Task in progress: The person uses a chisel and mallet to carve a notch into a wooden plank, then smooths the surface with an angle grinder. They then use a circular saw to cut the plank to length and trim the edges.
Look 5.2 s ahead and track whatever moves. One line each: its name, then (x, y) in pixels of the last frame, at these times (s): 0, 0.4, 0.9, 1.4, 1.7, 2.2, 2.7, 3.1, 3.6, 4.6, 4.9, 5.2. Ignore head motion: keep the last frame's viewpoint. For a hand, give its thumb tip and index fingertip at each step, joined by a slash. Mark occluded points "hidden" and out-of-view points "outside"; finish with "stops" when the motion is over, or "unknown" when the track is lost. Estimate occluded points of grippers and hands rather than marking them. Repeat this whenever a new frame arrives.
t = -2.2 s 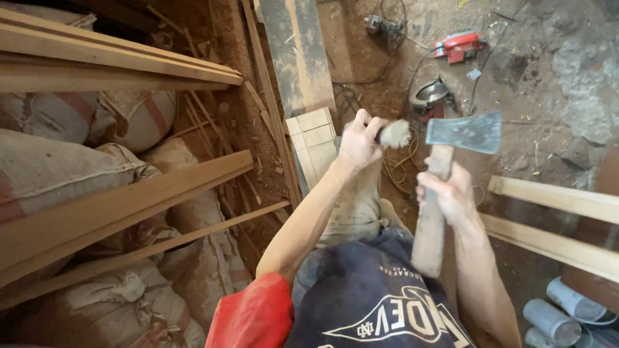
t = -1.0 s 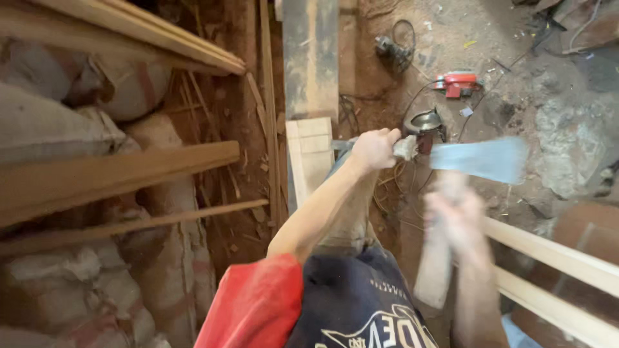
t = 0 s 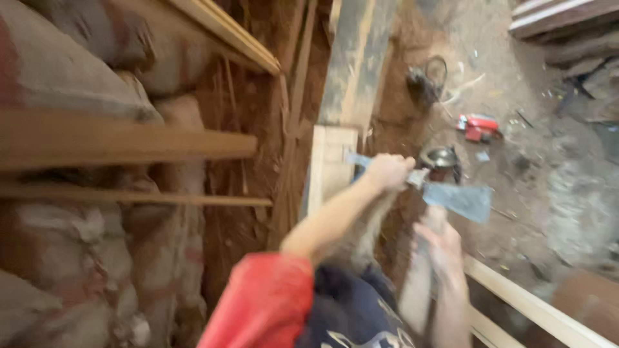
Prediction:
hatchet with wooden handle: (433, 232) (447, 238) (483, 224) (550, 238) (542, 233) (529, 235) (542, 275) (418, 212) (417, 213) (420, 240) (400, 208) (338, 119)
chisel with frayed handle: (385, 169) (395, 169) (397, 167) (397, 166) (397, 165) (394, 166) (385, 166) (378, 165) (379, 168) (328, 170) (270, 145) (268, 135)
left hand: (404, 180)/(405, 166) (414, 184)/(415, 170) (415, 177)/(417, 162) (417, 171)/(417, 160) (416, 171)/(417, 161) (412, 174)/(413, 163) (402, 176)/(401, 164) (403, 176)/(401, 166) (400, 174)/(398, 166) (351, 164)/(346, 157) (287, 129)/(281, 136) (270, 111)/(268, 125)
right hand: (418, 224)/(423, 218) (438, 229)/(440, 225) (467, 210)/(476, 204) (536, 223)/(550, 216) (535, 214)/(532, 218) (485, 207)/(488, 201) (512, 216)/(516, 208) (408, 205)/(410, 200) (403, 215)/(406, 211) (409, 229)/(411, 228) (385, 212)/(388, 209) (310, 127)/(328, 113)

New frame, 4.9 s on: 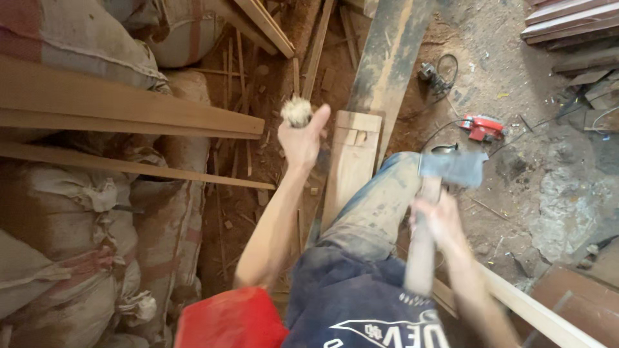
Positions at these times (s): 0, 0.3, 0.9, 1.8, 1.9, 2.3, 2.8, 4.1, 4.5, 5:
hatchet with wooden handle: (428, 198) (410, 100) (267, 95) (286, 121) (286, 128) (280, 131) (277, 125) (431, 223) (452, 216) (551, 212)
chisel with frayed handle: (305, 126) (302, 116) (298, 121) hidden hidden hidden hidden (387, 194) (411, 157) (411, 150)
left hand: (325, 111)/(317, 117) (307, 90)/(303, 105) (320, 103)/(311, 101) (329, 108)/(323, 108) (330, 109)/(324, 108) (333, 110)/(326, 109) (335, 114)/(329, 112) (398, 203)/(416, 186) (431, 174)/(437, 160) (432, 156)/(431, 146)
right hand: (414, 202)/(416, 199) (379, 106)/(395, 93) (257, 115)/(273, 90) (284, 134)/(292, 109) (292, 143)/(292, 118) (280, 140)/(274, 96) (284, 147)/(280, 94) (421, 218)/(421, 219) (438, 213)/(438, 215) (519, 200)/(530, 197)

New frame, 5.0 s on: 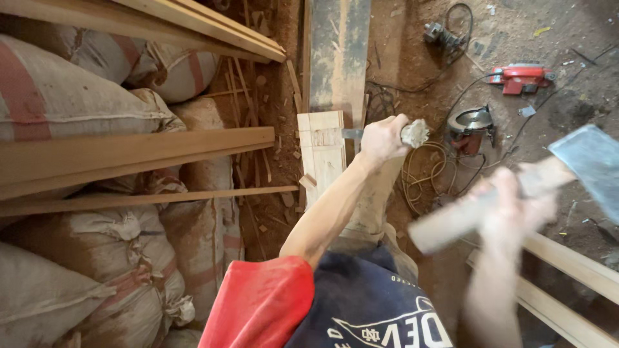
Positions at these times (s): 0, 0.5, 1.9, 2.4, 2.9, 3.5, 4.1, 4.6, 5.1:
hatchet with wooden handle: (532, 184) (528, 172) (382, 192) (497, 212) (481, 165) (431, 175) (480, 175) (486, 185) (448, 175)
chisel with frayed handle: (385, 133) (386, 130) (333, 151) (379, 137) (386, 137) (377, 135) (376, 135) (375, 136) (369, 134)
left hand: (410, 135)/(405, 126) (411, 138)/(404, 126) (353, 143)/(352, 139) (407, 143)/(403, 127) (411, 140)/(405, 127) (402, 130)/(398, 126) (398, 141)/(396, 129) (396, 143)/(395, 130) (395, 140)/(388, 124)
right hand: (491, 175)/(508, 168) (455, 174)/(460, 170) (370, 199)/(369, 186) (482, 200)/(487, 191) (456, 158)/(466, 151) (412, 176)/(417, 171) (456, 165)/(457, 169) (467, 178)/(471, 175) (428, 171)/(431, 168)

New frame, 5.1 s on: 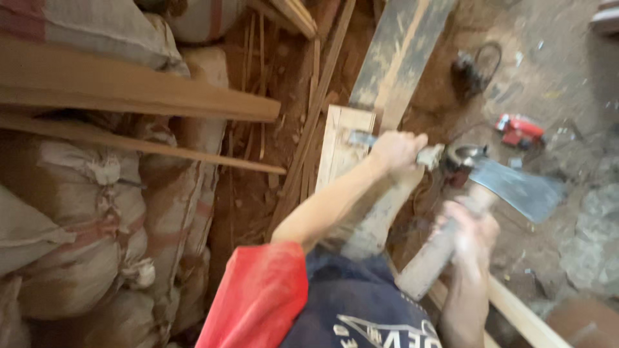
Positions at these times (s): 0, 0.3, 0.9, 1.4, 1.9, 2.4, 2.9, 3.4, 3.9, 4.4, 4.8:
hatchet with wooden handle: (471, 213) (444, 217) (462, 217) (429, 227) (415, 214) (401, 250) (396, 260) (371, 285) (333, 205) (314, 175) (314, 175)
chisel with frayed handle: (395, 148) (384, 151) (404, 154) (399, 174) (408, 221) (402, 255) hidden hidden hidden (333, 187) (333, 187)
notched light wooden plank: (343, 153) (343, 153) (343, 153) (343, 153) (342, 150) (313, 191) (267, 251) stops
left hand: (418, 161)/(417, 143) (401, 165)/(403, 152) (418, 167)/(423, 154) (407, 190)/(417, 176) (379, 162)/(335, 129) (367, 148)/(363, 146) (408, 219)/(392, 222) (346, 281)/(348, 278) (351, 264)/(350, 262) (347, 273)/(356, 275) (390, 278)/(389, 275)
right hand: (452, 203)/(454, 201) (430, 211)/(430, 208) (450, 200)/(451, 204) (435, 220)/(427, 220) (441, 204)/(433, 203) (422, 235)/(415, 238) (402, 249)/(401, 257) (367, 278)/(367, 282) (330, 211)/(337, 211) (355, 254)/(358, 250) (392, 236)/(399, 237)

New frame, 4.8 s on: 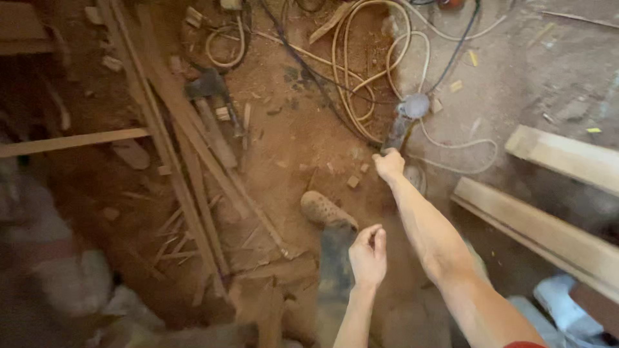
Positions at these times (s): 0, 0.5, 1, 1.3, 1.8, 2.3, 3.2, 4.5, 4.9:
notched light wooden plank: outside outside outside (91, 297) (71, 279) (40, 228) (79, 237) (40, 321) (40, 321)
red and grey angle grinder: (401, 126) (401, 143) (433, 315) outside outside outside hidden outside outside
left hand: (380, 232)/(378, 228) (395, 232)/(391, 229) (443, 326)/(420, 294) outside outside (607, 315)/(374, 341) outside unknown
right hand: (373, 154)/(386, 150) (399, 140)/(386, 144) outside/(419, 321) outside unknown

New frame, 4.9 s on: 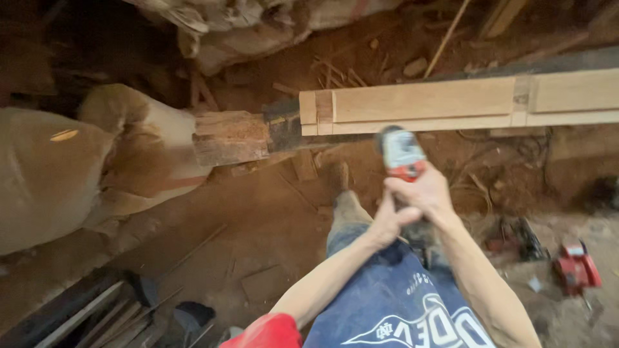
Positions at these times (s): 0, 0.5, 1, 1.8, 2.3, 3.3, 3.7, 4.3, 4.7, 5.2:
red and grey angle grinder: (406, 174) (359, 162) (430, 164) (365, 162) (369, 166) (358, 167) (354, 167) (346, 163) (431, 167) (540, 163)
left hand: (418, 214)/(407, 179) (372, 179)/(368, 161) (442, 181)/(438, 165) (376, 179)/(373, 162) (377, 180)/(380, 163) (364, 182)/(369, 164) (361, 180)/(367, 168) (352, 180)/(357, 165) (436, 180)/(443, 167) (556, 180)/(548, 162)
right hand: (390, 182)/(404, 171) (343, 171)/(370, 160) (410, 165)/(427, 158) (346, 170)/(371, 160) (353, 169)/(382, 157) (338, 168)/(366, 157) (337, 172)/(363, 161) (329, 171)/(358, 158) (412, 165)/(440, 165) (520, 164)/(541, 159)

